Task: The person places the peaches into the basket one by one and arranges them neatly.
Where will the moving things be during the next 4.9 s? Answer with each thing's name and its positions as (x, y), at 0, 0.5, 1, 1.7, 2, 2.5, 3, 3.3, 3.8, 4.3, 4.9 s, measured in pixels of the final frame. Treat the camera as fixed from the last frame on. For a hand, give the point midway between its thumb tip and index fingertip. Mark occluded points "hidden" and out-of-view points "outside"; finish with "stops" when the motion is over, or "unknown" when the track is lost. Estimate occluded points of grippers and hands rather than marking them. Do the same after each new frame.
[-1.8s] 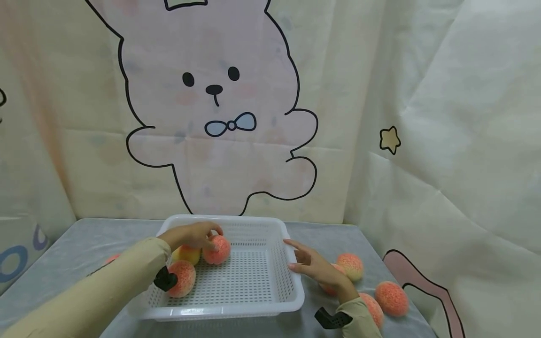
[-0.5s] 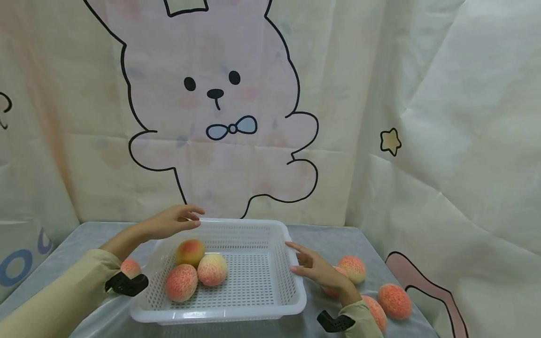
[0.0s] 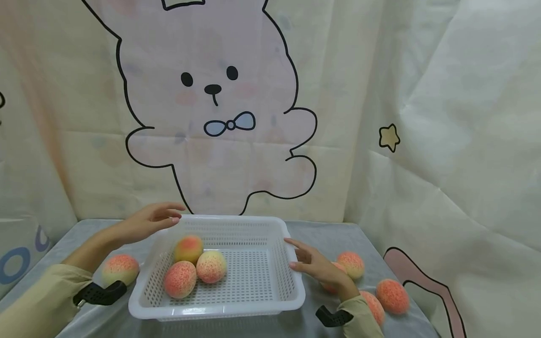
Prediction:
pink and yellow-green peach: (121, 270) (121, 270) (121, 270) (121, 270) (123, 270) (122, 270) (118, 262) (115, 258) (113, 252) (119, 244) (136, 236)
left hand: (185, 217) (160, 219) (129, 235) (129, 258) (129, 262) (126, 261) (121, 256) (117, 251) (116, 247) (121, 240) (138, 233)

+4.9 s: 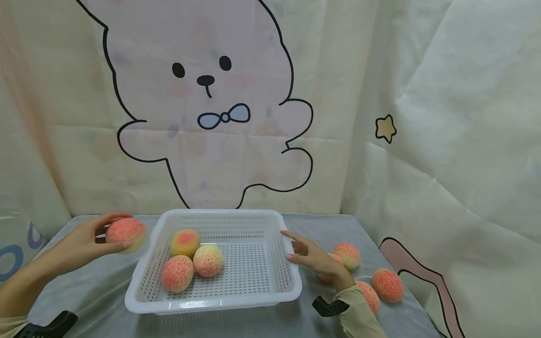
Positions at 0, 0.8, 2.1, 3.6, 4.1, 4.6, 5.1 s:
pink and yellow-green peach: (126, 235) (156, 236) (189, 258) (200, 283) stops
left hand: (133, 229) (163, 232) (197, 258) (205, 285) (208, 287) (208, 286) (206, 272)

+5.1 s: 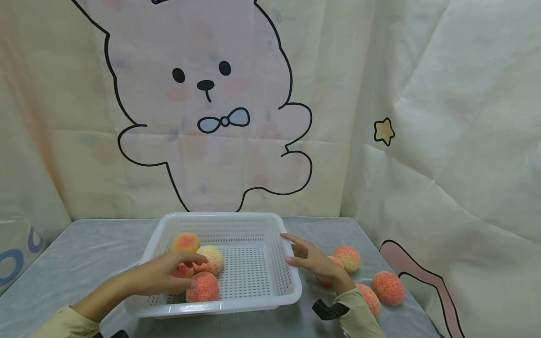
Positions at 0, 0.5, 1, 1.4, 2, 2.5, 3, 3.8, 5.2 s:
left hand: (206, 275) (199, 263) (189, 252) (181, 245) (163, 232) (151, 231) (151, 242) (156, 247) (156, 247)
right hand: (287, 247) (287, 248) (287, 247) (287, 248) (287, 247) (286, 247) (286, 247) (288, 247) (320, 237)

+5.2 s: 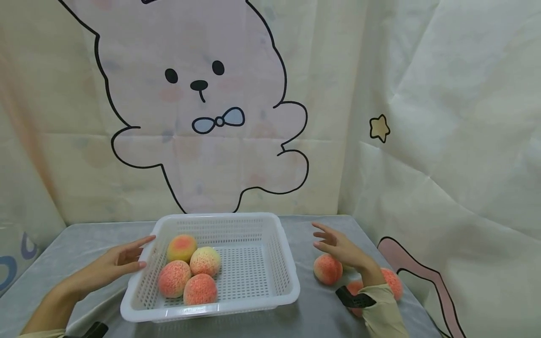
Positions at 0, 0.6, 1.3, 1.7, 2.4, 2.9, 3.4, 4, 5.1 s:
speckled orange-pink peach: (328, 269) (328, 269) (328, 269) (327, 271) (324, 258) (314, 232) (292, 218) (268, 210) (238, 218)
right hand: (317, 235) (331, 248) (330, 265) (327, 271) (325, 253) (316, 229) (296, 215) (271, 204) (241, 213)

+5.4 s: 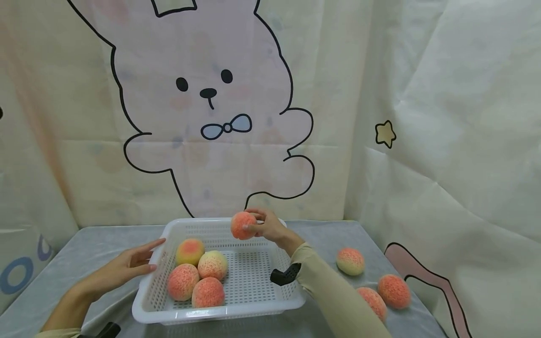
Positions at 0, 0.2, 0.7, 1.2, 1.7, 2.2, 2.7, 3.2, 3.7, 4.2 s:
speckled orange-pink peach: (244, 225) (243, 229) (240, 235) (237, 246) stops
right hand: (246, 221) (245, 223) (242, 230) (239, 242) (239, 245) (238, 247) (241, 242) (257, 222) (282, 220) (308, 230)

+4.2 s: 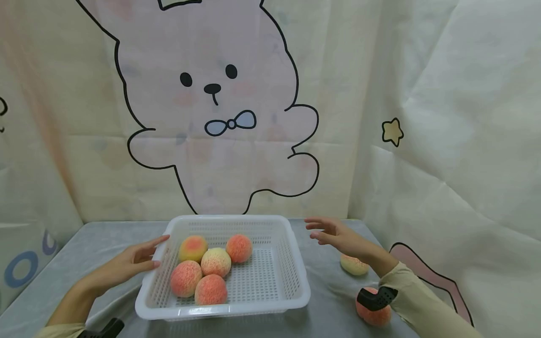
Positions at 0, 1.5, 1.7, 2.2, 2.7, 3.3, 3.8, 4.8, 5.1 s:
speckled red-pink peach: (401, 293) (401, 293) (401, 293) (401, 293) (398, 290) (402, 286) (400, 275) (369, 263) (357, 257)
right hand: (312, 229) (396, 259) (403, 263) (405, 281) (402, 286) (405, 280) (402, 269) (376, 259) (364, 254)

